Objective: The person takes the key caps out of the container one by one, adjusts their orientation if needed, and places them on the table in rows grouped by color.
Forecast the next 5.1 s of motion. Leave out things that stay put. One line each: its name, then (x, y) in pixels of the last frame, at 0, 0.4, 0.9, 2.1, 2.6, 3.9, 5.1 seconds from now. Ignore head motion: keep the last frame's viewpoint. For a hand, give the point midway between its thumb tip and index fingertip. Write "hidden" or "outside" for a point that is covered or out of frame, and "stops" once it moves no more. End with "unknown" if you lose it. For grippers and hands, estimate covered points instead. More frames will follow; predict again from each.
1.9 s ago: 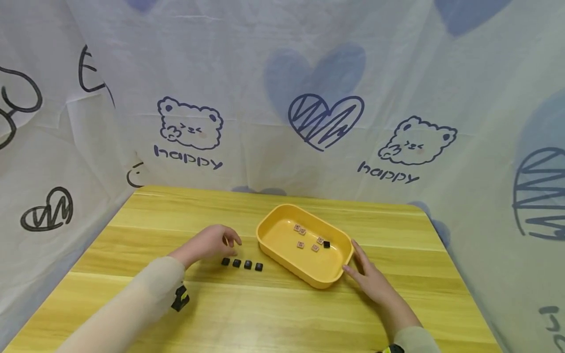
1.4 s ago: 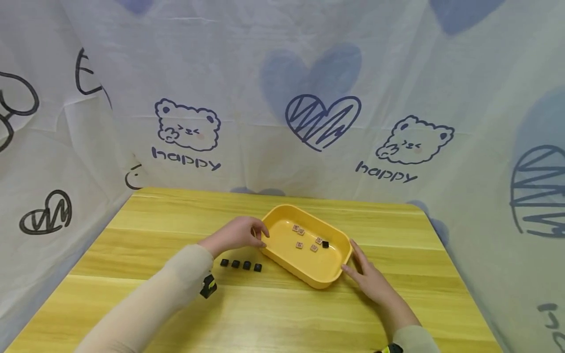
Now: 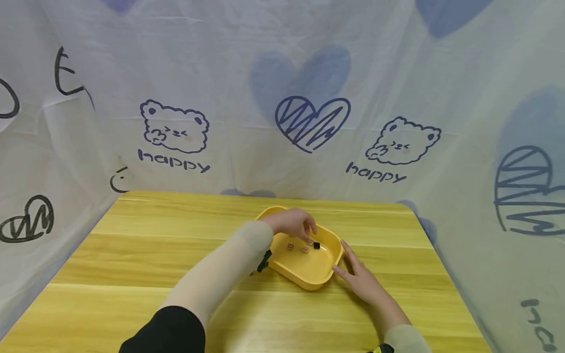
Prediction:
black key cap: (317, 245) (317, 245) (317, 245) (301, 248) (287, 247) (234, 247) (203, 263)
left hand: (310, 235) (315, 241) (315, 245) (301, 247) (286, 246) (234, 244) (205, 259)

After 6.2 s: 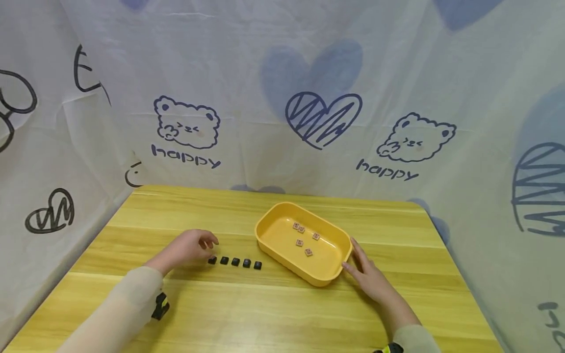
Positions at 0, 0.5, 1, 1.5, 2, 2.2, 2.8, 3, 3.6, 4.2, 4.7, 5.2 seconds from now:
pink key cap: (308, 252) (308, 252) (308, 252) (308, 252) (308, 252) (308, 251) (308, 250) (308, 249) (301, 241) (287, 244) (262, 249) (255, 263)
left hand: (219, 246) (247, 235) (277, 232) (298, 240) (308, 246) (307, 248) (302, 250) (304, 248) (299, 240) (286, 243) (262, 247) (255, 260)

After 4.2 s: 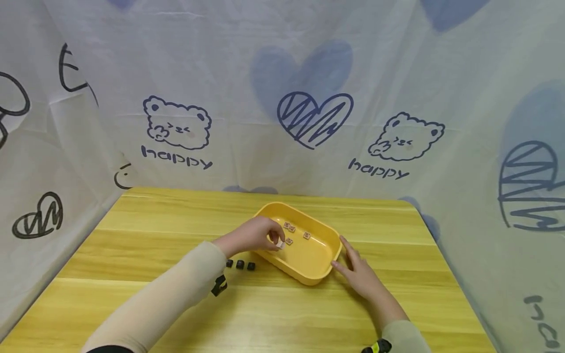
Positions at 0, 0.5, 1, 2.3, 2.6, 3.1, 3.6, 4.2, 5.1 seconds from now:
pink key cap: (280, 244) (255, 249) (248, 264) (248, 274) stops
left hand: (280, 243) (255, 247) (248, 261) (250, 270) (250, 271) (250, 271) (254, 263) (273, 243) (289, 239)

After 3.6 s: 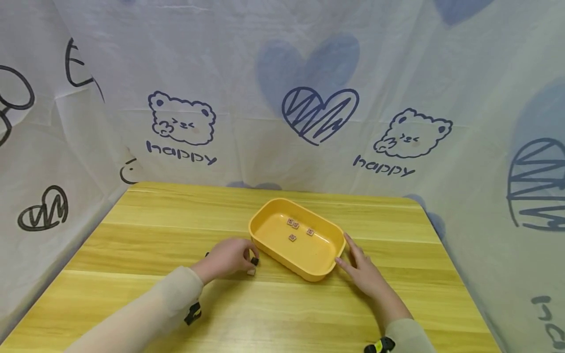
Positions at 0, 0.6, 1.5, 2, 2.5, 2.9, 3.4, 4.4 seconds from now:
pink key cap: (292, 238) (292, 238) (292, 238) (292, 237) (294, 241) (295, 240) (294, 237) (256, 248)
left hand: (258, 259) (276, 240) (292, 236) (291, 238) (292, 241) (294, 239) (295, 237) (261, 246)

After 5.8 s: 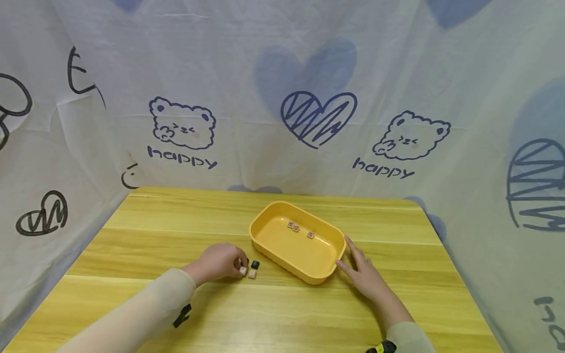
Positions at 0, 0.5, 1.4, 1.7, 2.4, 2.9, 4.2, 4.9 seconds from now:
left hand: (244, 268) (243, 269) (250, 262) (263, 250) (296, 231) (305, 223) (305, 240) (296, 241)

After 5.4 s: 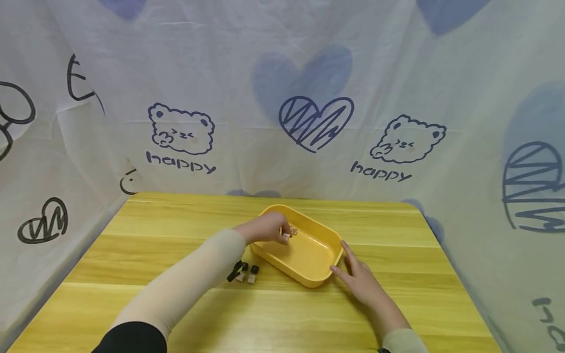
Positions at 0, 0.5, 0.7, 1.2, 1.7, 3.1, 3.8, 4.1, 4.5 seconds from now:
pink key cap: (286, 237) (274, 242) (265, 246) (239, 256) (230, 269) (232, 276) stops
left hand: (284, 239) (274, 242) (267, 245) (244, 254) (232, 266) (234, 273) (251, 251) (264, 242) (276, 232)

